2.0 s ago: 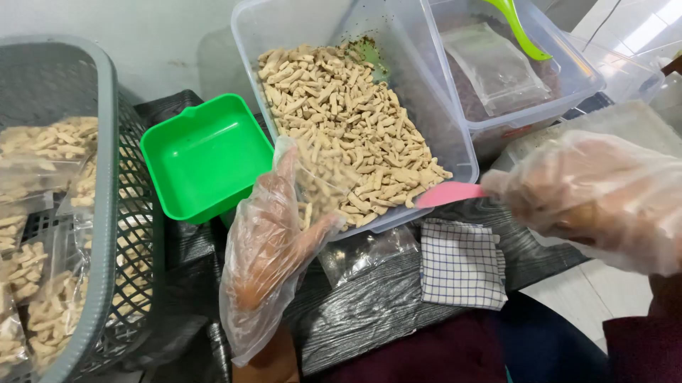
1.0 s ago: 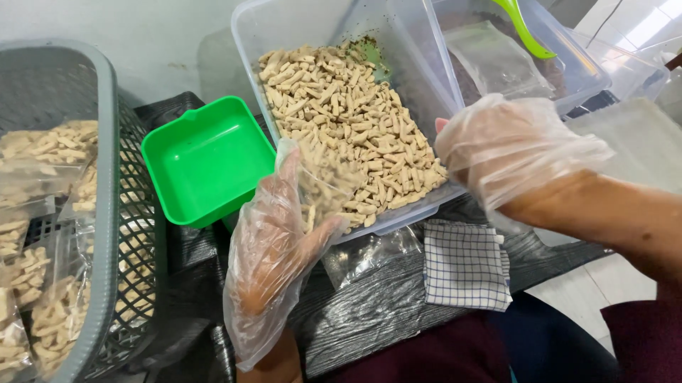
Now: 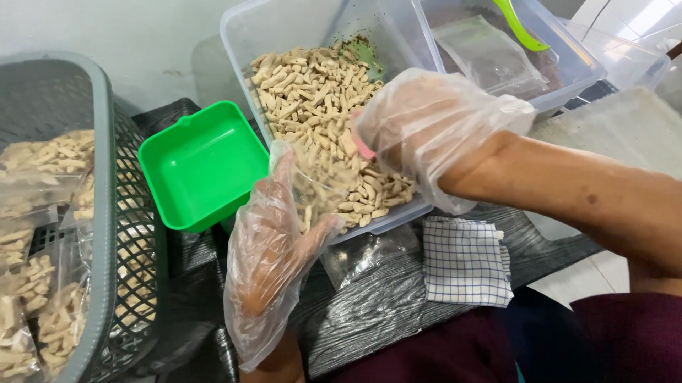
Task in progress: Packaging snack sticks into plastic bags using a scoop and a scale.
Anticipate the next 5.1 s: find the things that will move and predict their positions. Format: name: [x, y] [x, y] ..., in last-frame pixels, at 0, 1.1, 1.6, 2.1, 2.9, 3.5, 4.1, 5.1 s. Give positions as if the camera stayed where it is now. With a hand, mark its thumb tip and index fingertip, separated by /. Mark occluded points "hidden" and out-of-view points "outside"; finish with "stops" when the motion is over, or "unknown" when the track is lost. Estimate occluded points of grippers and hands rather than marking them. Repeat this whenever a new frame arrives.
pink plastic scoop: [362, 144] [378, 136] [389, 94] [403, 127] [359, 114] [401, 128] [370, 134] [400, 137]
right hand: [400, 132]/[424, 158] [423, 184]/[413, 166] [405, 126]/[409, 121] [428, 156]/[430, 160] [389, 165]/[389, 148] [428, 151]/[431, 161] [401, 181]/[401, 164] [437, 135]/[439, 140]

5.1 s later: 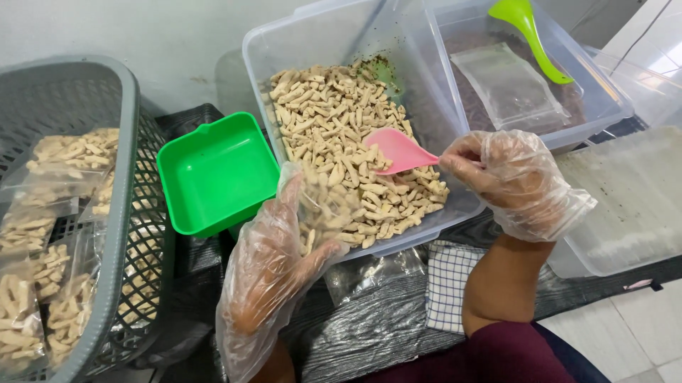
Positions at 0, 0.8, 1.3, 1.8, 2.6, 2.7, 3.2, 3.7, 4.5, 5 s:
pink plastic scoop: [410, 155] [397, 159] [384, 167] [372, 175] [409, 152] [424, 149] [405, 165] [406, 168] [410, 160] [405, 165]
clear zip bag of snack sticks: [325, 211] [322, 211] [322, 211] [322, 212] [305, 216] [286, 219] [301, 218] [310, 217] stops
left hand: [341, 243]/[295, 172] [342, 246]/[297, 171] [340, 243]/[294, 168] [339, 243]/[292, 166] [335, 240]/[253, 160] [333, 247]/[240, 160] [335, 236]/[260, 161] [335, 238]/[270, 164] [335, 239]/[273, 162] [337, 238]/[276, 165]
right hand: [448, 157]/[450, 162] [444, 156]/[444, 161] [435, 173]/[436, 174] [417, 196]/[423, 190] [449, 173]/[453, 176] [450, 167]/[461, 172] [430, 172]/[439, 181] [434, 163]/[445, 171] [451, 155]/[461, 159] [442, 165]/[451, 171]

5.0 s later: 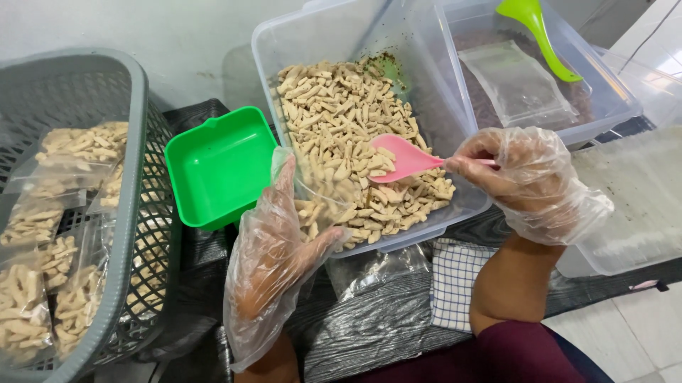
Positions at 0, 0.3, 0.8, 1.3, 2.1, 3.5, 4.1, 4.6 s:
pink plastic scoop: [413, 160] [412, 157] [410, 158] [409, 155] [382, 162] [401, 150] [395, 146] [400, 141]
left hand: [345, 231]/[285, 157] [344, 232]/[286, 156] [345, 231]/[288, 157] [344, 231]/[286, 156] [347, 231]/[290, 158] [338, 225]/[268, 152] [339, 231]/[271, 156] [336, 228]/[272, 156]
right hand: [450, 160]/[459, 166] [450, 158]/[461, 169] [447, 150]/[459, 158] [443, 146]/[454, 153] [427, 184]/[437, 182] [425, 157]/[433, 161] [423, 146]/[434, 154] [440, 142]/[444, 147]

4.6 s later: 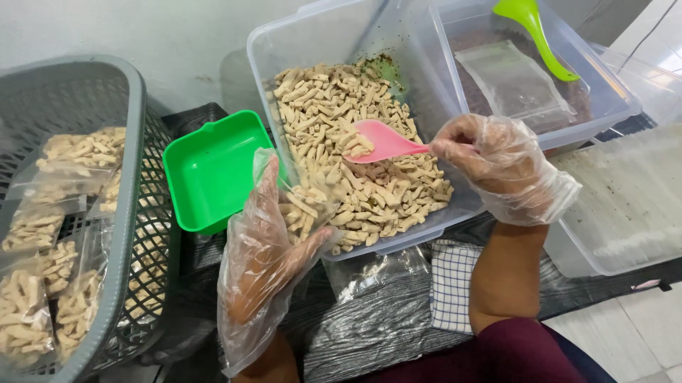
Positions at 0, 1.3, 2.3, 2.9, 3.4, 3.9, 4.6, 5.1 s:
pink plastic scoop: [392, 144] [353, 156] [369, 178] [359, 160] stops
clear zip bag of snack sticks: [308, 206] [303, 199] [297, 202] [314, 207] [324, 218] [329, 239] [323, 254] [326, 253]
left hand: [331, 231]/[267, 160] [337, 223]/[256, 149] [340, 226]/[243, 154] [356, 240]/[273, 160] [353, 248]/[323, 173] [360, 255]/[343, 183] [316, 209]/[339, 221] [328, 202]/[339, 221]
right hand: [434, 143]/[439, 148] [416, 207]/[411, 204] [361, 229]/[368, 213] [372, 188]/[368, 196] [387, 194]/[390, 150] [376, 244]/[370, 220] [368, 247]/[361, 245] [362, 241]/[353, 232]

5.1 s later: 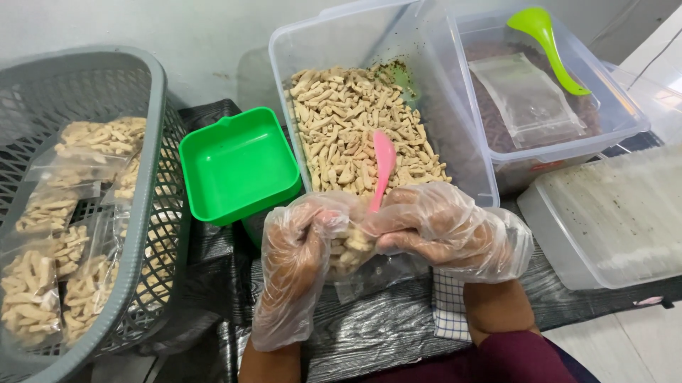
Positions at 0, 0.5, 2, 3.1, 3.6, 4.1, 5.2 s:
clear zip bag of snack sticks: [351, 243] [352, 218] [202, 199] [193, 190] [213, 183] [201, 177] [304, 270]
left hand: [344, 198]/[354, 218] [370, 258]/[353, 196] [124, 295]/[110, 214] [160, 281]/[142, 212] [159, 279]/[156, 210] [160, 270]/[142, 206] [330, 242]/[336, 222]
right hand: [376, 238]/[367, 229] [390, 208]/[401, 205] [279, 200]/[268, 198] [323, 187]/[319, 185] [299, 194]/[286, 178] [277, 160]/[275, 165] [361, 212]/[365, 208]

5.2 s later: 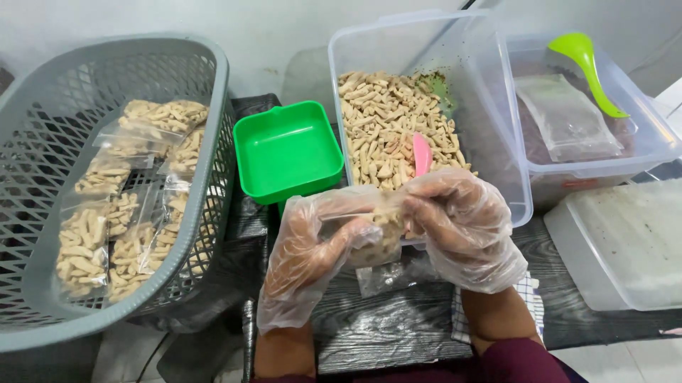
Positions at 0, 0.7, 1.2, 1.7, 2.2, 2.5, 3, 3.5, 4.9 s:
clear zip bag of snack sticks: [373, 229] [395, 225] [388, 240] [383, 244] [397, 213] [148, 200] [117, 240] [143, 232] [143, 232]
empty clear zip bag: [396, 277] [396, 277] [396, 277] [396, 277] [396, 277] [396, 277] [396, 277] [396, 277] [370, 291]
left hand: [377, 222]/[382, 206] [381, 210]/[393, 205] [386, 215]/[393, 210] [393, 224]/[385, 220] [398, 242]/[364, 174] [136, 187]/[110, 197] [108, 234]/[74, 196] [247, 249]/[219, 213] [356, 335]/[336, 271]
right hand: [406, 200]/[411, 197] [403, 205]/[401, 207] [397, 217]/[396, 218] [401, 221]/[402, 225] [458, 202]/[447, 187] [468, 205]/[473, 183] [446, 215]/[452, 197] [495, 194]/[498, 182] [458, 217]/[455, 205]

